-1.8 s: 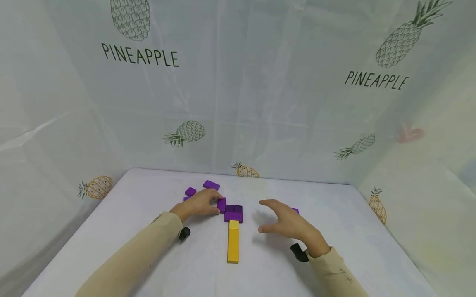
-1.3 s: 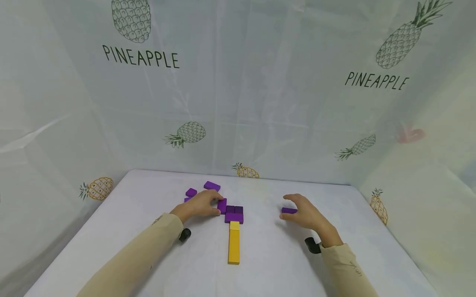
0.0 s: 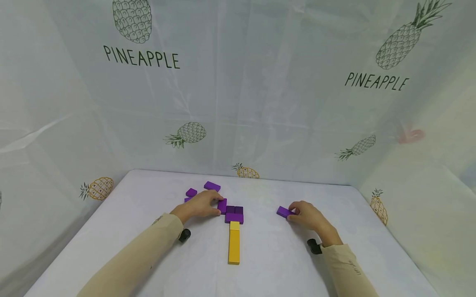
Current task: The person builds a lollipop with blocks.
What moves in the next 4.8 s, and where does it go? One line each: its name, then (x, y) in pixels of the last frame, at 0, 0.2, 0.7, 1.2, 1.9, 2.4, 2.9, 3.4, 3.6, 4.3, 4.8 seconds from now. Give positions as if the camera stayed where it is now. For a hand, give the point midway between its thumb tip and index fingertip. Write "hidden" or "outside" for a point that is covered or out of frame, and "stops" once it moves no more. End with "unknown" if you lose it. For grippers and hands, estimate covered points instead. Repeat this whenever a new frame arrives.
purple rectangular block: (285, 213) (282, 214) (277, 215) (276, 215) (273, 214) (260, 211) (253, 209) (248, 209) stops
right hand: (291, 217) (287, 219) (280, 221) (278, 219) (275, 218) (263, 215) (255, 213) (250, 212) stops

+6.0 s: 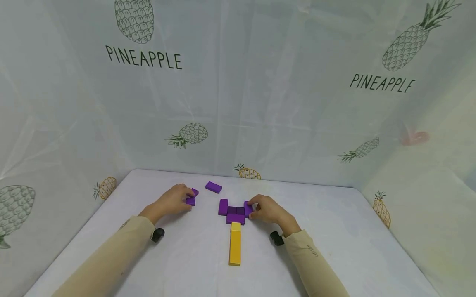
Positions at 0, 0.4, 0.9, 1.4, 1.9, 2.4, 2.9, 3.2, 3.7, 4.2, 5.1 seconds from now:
small purple square block: (190, 201) (192, 203) (200, 209) (202, 209) (205, 205) (227, 199) (237, 202) stops
left hand: (192, 205) (192, 206) (198, 212) (204, 213) (207, 208) (229, 201) (241, 204) (242, 204) (243, 205) (243, 205) (210, 196)

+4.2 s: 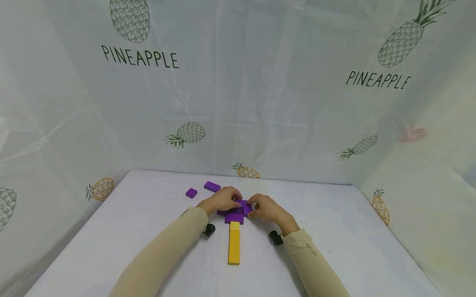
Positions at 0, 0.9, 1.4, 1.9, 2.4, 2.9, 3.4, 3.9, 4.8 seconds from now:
small purple square block: (192, 193) (192, 193) (192, 193) (191, 193) (198, 198) (199, 197) (207, 197) (224, 197) (231, 200)
left hand: (242, 205) (208, 196) (195, 196) (192, 196) (197, 200) (198, 200) (207, 199) (224, 200) (231, 202)

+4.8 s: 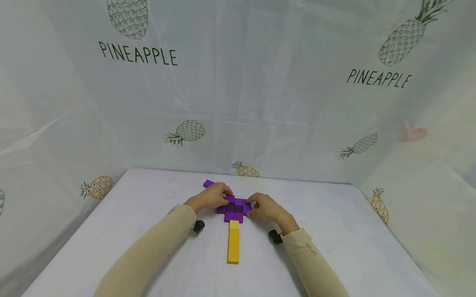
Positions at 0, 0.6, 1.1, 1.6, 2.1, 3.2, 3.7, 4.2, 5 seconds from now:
purple rectangular block: (210, 184) (210, 184) (210, 184) (210, 184) (210, 184) (215, 189) (224, 190) (233, 193) (236, 196)
left hand: (231, 201) (231, 203) (224, 204) (223, 208) (219, 198) (212, 190) (223, 192) (232, 194) (235, 197)

